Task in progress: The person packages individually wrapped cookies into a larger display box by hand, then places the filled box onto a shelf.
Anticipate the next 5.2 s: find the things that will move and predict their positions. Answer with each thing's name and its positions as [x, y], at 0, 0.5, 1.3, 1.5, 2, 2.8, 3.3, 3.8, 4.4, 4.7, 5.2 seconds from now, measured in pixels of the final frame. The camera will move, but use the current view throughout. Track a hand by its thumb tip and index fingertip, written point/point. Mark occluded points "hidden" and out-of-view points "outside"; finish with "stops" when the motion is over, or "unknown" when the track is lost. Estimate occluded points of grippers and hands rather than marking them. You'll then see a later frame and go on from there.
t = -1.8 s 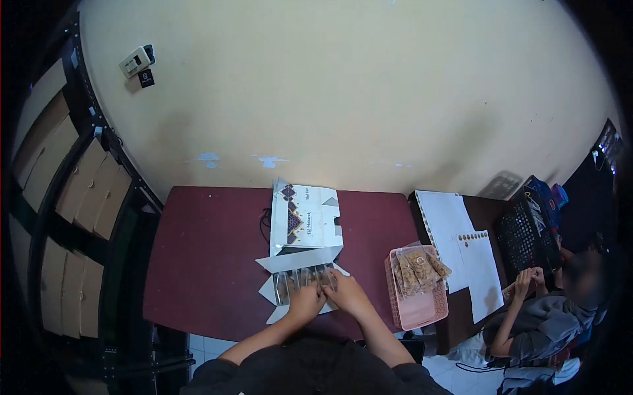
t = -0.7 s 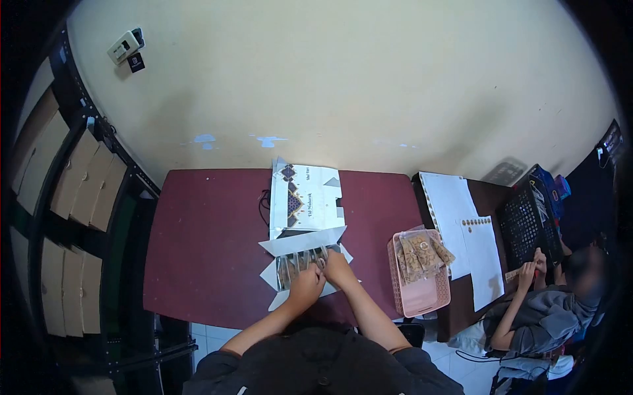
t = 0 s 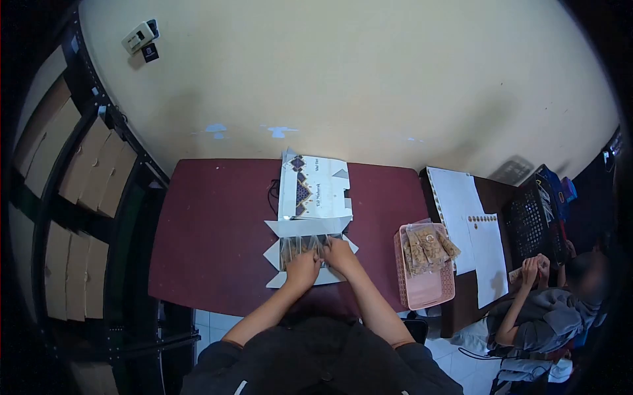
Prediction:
left hand: [320, 261]/[314, 261] [320, 261]/[316, 237] [317, 272]/[319, 254] [315, 277]/[319, 259] [319, 255]/[318, 240] [320, 254]/[322, 243] [253, 244]/[255, 242] [269, 256]/[274, 239] [295, 285]/[292, 263] [302, 281]/[297, 259] [299, 268]/[274, 239]
right hand: [323, 248]/[324, 241] [327, 257]/[322, 246] [361, 251]/[352, 250] [352, 250]/[341, 250] [347, 246]/[343, 238] [339, 265]/[338, 249] [339, 264]/[339, 259] [340, 265]/[341, 251] [330, 275]/[323, 256] [336, 275]/[324, 258] [327, 269]/[325, 251]

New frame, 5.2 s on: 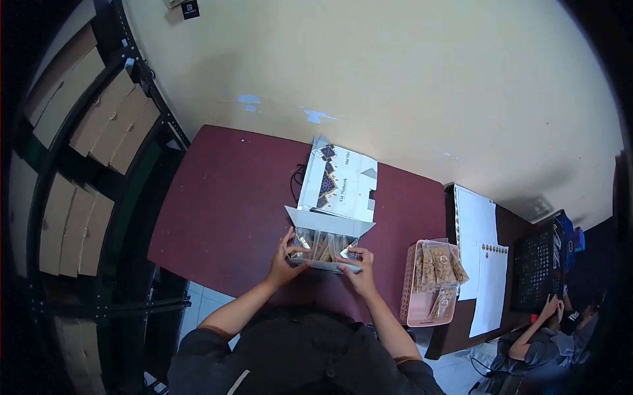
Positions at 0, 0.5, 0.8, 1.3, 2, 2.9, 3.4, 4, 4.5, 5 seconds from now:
white cardboard cookie gift box: [325, 243] [327, 240] [326, 243] [325, 248] [325, 242] [299, 273] [298, 271] [299, 273] [308, 268] [311, 273]
left hand: [311, 265]/[291, 230] [308, 251]/[281, 230] [306, 253]/[281, 236] [298, 258]/[290, 251] [293, 250]/[291, 245] [267, 269]/[262, 259] [264, 267]/[267, 265] [263, 266]/[264, 264] [274, 252]/[277, 256] [308, 238]/[309, 240]
right hand: [339, 271]/[341, 253] [348, 252]/[367, 252] [355, 252]/[363, 251] [356, 261]/[356, 270] [353, 259]/[351, 261] [322, 297]/[319, 310] [316, 300]/[316, 306] [315, 302]/[325, 294] [356, 254]/[328, 260] [329, 263]/[332, 246]

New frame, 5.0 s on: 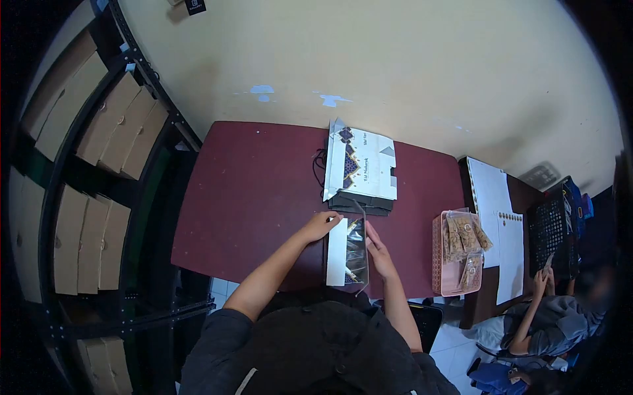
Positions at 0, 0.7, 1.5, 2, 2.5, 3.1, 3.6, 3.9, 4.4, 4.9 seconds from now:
white cardboard cookie gift box: [347, 253] [345, 252] [345, 253] [345, 254] [346, 253] [344, 252] [343, 255] [344, 255] [369, 260] [378, 260]
left hand: [341, 218]/[341, 221] [343, 223]/[336, 213] [343, 223]/[340, 220] [341, 220]/[341, 219] [344, 220]/[338, 222] [347, 220]/[347, 219] [333, 227]/[325, 212] [336, 231]/[326, 214] [384, 240]/[388, 221] [399, 244]/[404, 229]
right hand: [366, 240]/[365, 223] [367, 235]/[363, 222] [360, 238]/[359, 222] [362, 239]/[361, 224] [360, 239]/[358, 224] [353, 236]/[358, 216] [349, 229]/[350, 216] [347, 221]/[349, 218] [395, 237]/[396, 238] [403, 253]/[400, 248]

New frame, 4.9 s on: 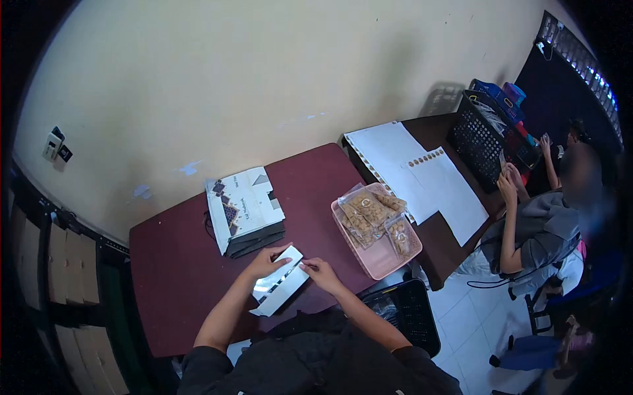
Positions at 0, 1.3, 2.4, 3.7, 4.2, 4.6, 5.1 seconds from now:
white cardboard cookie gift box: [281, 283] [278, 281] [276, 293] [267, 294] stops
left hand: [290, 261]/[292, 244] [284, 260]/[283, 248] [275, 263]/[275, 248] [259, 305]/[260, 282] [262, 297]/[260, 276] stops
right hand: [301, 266]/[300, 262] [296, 263]/[298, 265] [288, 256]/[291, 257] [272, 308]/[272, 292] [273, 302]/[269, 290] [276, 299]/[272, 286] [278, 300]/[274, 289]

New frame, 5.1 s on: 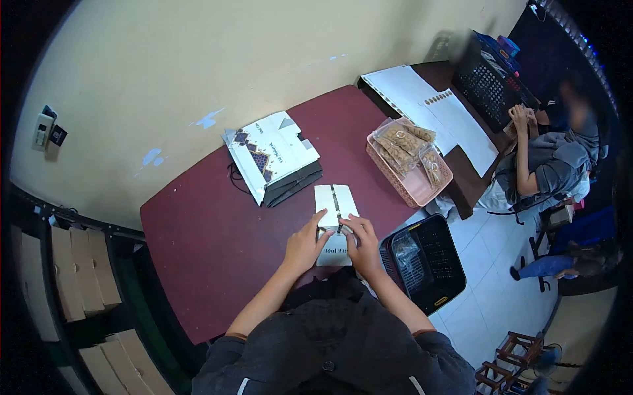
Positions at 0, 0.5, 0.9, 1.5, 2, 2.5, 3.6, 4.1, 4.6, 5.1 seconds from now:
left hand: [332, 234]/[324, 213] [334, 232]/[327, 212] [332, 234]/[323, 213] [330, 233]/[323, 212] [329, 232]/[323, 210] [330, 231]/[322, 208] [331, 250]/[330, 240] [338, 240]/[335, 223] [347, 242]/[335, 216] [349, 250]/[329, 219]
right hand: [347, 234]/[344, 221] [341, 238]/[347, 219] [344, 239]/[343, 222] [336, 249]/[340, 224] [340, 233]/[344, 217] [339, 236]/[341, 222] [337, 239]/[337, 225] [344, 220]/[344, 205] [341, 216]/[342, 199] [339, 224]/[342, 206]

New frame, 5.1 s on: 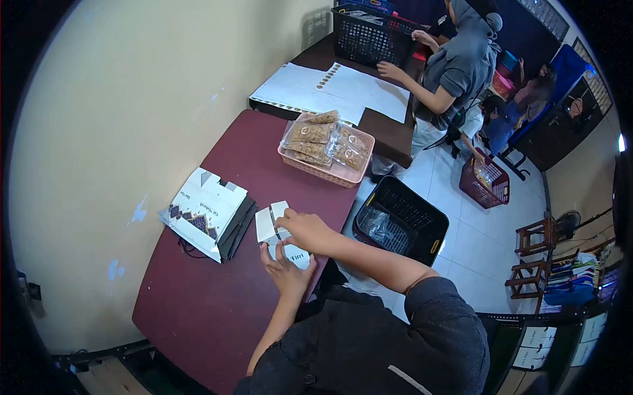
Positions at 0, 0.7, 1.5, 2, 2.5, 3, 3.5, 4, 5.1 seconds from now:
left hand: [311, 259]/[276, 244] [313, 260]/[276, 240] [307, 257]/[272, 240] [304, 256]/[264, 239] [306, 256]/[268, 239] [309, 257]/[263, 244] [307, 257]/[262, 242] [305, 258]/[265, 240] [305, 261]/[269, 240]
right hand: [286, 243]/[280, 226] [282, 238]/[278, 232] [282, 236]/[283, 214] [284, 238]/[278, 225] [282, 237]/[278, 219] [279, 242]/[271, 223] [280, 238]/[273, 219] [279, 232]/[276, 219] [278, 233]/[276, 223]

